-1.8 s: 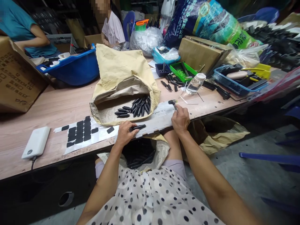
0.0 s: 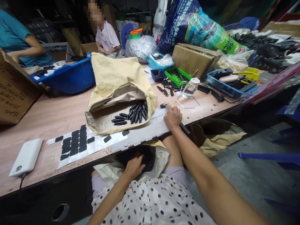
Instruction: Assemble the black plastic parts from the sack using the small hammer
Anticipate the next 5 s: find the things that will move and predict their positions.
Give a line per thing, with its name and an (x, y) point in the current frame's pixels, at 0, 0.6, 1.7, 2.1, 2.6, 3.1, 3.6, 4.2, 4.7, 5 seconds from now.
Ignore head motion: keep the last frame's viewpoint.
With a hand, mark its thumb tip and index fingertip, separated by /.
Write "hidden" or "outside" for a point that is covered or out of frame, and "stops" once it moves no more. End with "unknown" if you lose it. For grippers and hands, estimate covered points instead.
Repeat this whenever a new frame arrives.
small hammer: (174, 117) (174, 118) (174, 118) (174, 118) (174, 118) (174, 118) (174, 118) (156, 139) (153, 141) (159, 132)
black plastic part: hidden hidden hidden hidden hidden (128, 120) (135, 134) stops
left hand: (144, 165)/(145, 158) (143, 168)/(147, 164) (143, 168)/(147, 164) (143, 169)/(147, 164) (146, 142)/(148, 142) (132, 121)/(131, 120) (135, 136)/(135, 133) stops
right hand: (168, 112)/(166, 107) (167, 112)/(166, 107) (168, 112)/(167, 107) (168, 112)/(167, 107) (168, 112)/(167, 107) (167, 112)/(166, 107) (167, 112)/(166, 108) (150, 133)/(146, 126) (146, 138)/(139, 131) (155, 128)/(150, 121)

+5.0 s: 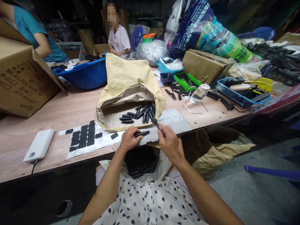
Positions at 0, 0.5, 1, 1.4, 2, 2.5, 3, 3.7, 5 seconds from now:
small hammer: (165, 134) (180, 122) (180, 123) (178, 122) (178, 123) (181, 119) (155, 145) (179, 123) (180, 124)
black plastic part: hidden hidden hidden (127, 115) (133, 123) (141, 135) (140, 134) (143, 135) hidden
left hand: (141, 136)/(141, 133) (143, 139)/(143, 137) (148, 169)/(150, 169) (133, 119)/(134, 110) (137, 124)/(138, 122) (141, 136)/(140, 134) (142, 136)/(141, 135) (143, 136)/(142, 134) (138, 108)/(138, 107)
right hand: (160, 129)/(155, 122) (174, 116)/(171, 110) (173, 116)/(172, 111) (172, 116)/(171, 111) (172, 115)/(171, 110) (177, 115)/(176, 108) (149, 139)/(143, 132) (174, 120)/(171, 113) (174, 117)/(174, 112)

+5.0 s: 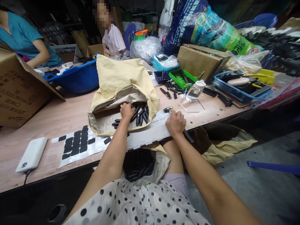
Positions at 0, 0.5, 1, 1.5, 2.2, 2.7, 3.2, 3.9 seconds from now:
small hammer: (178, 124) (179, 124) (157, 143) (155, 147) (176, 123) stops
black plastic part: (130, 110) (135, 136) (136, 136) (137, 135) (137, 135) (147, 164) hidden hidden
left hand: (134, 109)/(133, 108) (135, 137)/(136, 135) (137, 137)/(138, 134) (137, 136)/(140, 134) (138, 136)/(140, 133) (145, 162)/(149, 158) (135, 132)/(138, 130) (140, 143)/(142, 141)
right hand: (171, 117)/(171, 111) (172, 116)/(171, 111) (151, 136)/(147, 128) (146, 140)/(141, 133) (171, 117)/(168, 111) (169, 118)/(167, 112) stops

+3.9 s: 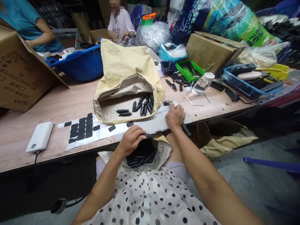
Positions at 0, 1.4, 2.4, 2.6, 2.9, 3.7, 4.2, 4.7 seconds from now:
small hammer: (177, 117) (154, 139) (182, 117) stops
black plastic part: (142, 134) (140, 126) (141, 126) (147, 145) hidden hidden hidden hidden
black plastic part: hidden hidden hidden hidden (126, 116) (140, 124) stops
left hand: (143, 132)/(144, 130) (139, 127)/(140, 126) (140, 128)/(141, 127) (144, 146)/(146, 142) (130, 117)/(133, 113) (137, 124)/(139, 122) stops
right hand: (170, 109)/(169, 103) (146, 133)/(141, 125) (176, 110)/(174, 104) stops

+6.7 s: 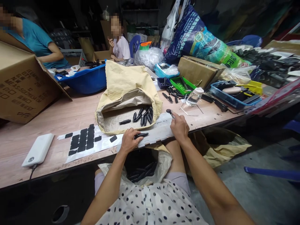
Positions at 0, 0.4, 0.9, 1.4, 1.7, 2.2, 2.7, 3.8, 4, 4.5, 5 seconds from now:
small hammer: (178, 124) (178, 126) (177, 126) (177, 126) (177, 126) (160, 140) (151, 147) (176, 126) stops
black plastic part: (125, 122) (125, 122) (125, 122) (135, 130) (137, 136) (137, 137) (135, 136) (144, 155) (146, 167) hidden hidden
black plastic part: hidden hidden hidden hidden hidden hidden hidden hidden hidden (132, 115) (137, 133)
left hand: (140, 137)/(141, 134) (141, 138)/(141, 137) (137, 136)/(140, 134) (132, 132)/(134, 130) (137, 138)/(137, 135) (138, 138)/(138, 135) (138, 138)/(138, 136) (142, 152)/(144, 149) (147, 168)/(150, 165) (133, 115)/(132, 116) (138, 134)/(138, 133)
right hand: (173, 120)/(170, 113) (172, 119)/(170, 114) (171, 119)/(170, 114) (170, 119)/(170, 114) (171, 118)/(170, 114) (154, 134)/(150, 127) (145, 141)/(139, 134) (171, 119)/(170, 114) stops

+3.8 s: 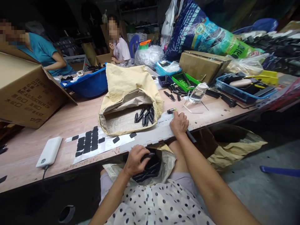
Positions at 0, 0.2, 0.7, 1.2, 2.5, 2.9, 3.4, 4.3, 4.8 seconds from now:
small hammer: (181, 124) (182, 125) (180, 125) (181, 125) (160, 145) (177, 127) (180, 123) stops
black plastic part: (148, 156) (150, 168) hidden hidden hidden hidden hidden hidden hidden
black plastic part: hidden hidden (135, 116) (141, 133) (141, 135) (141, 136) (145, 149) hidden hidden
black plastic part: hidden hidden hidden hidden hidden hidden hidden (139, 127) (140, 135)
left hand: (146, 152)/(147, 150) (152, 169)/(155, 165) (136, 115)/(135, 117) (142, 134)/(142, 133) (142, 137)/(142, 136) (143, 137)/(143, 135) (147, 149)/(147, 147) (138, 129)/(138, 127) (141, 136)/(141, 134)
right hand: (175, 118)/(174, 113) (175, 118)/(174, 113) (174, 118)/(173, 113) (175, 118)/(174, 113) (152, 139)/(146, 132) (171, 122)/(168, 114) (174, 116)/(173, 111) (174, 116)/(172, 111) (177, 116)/(174, 110)

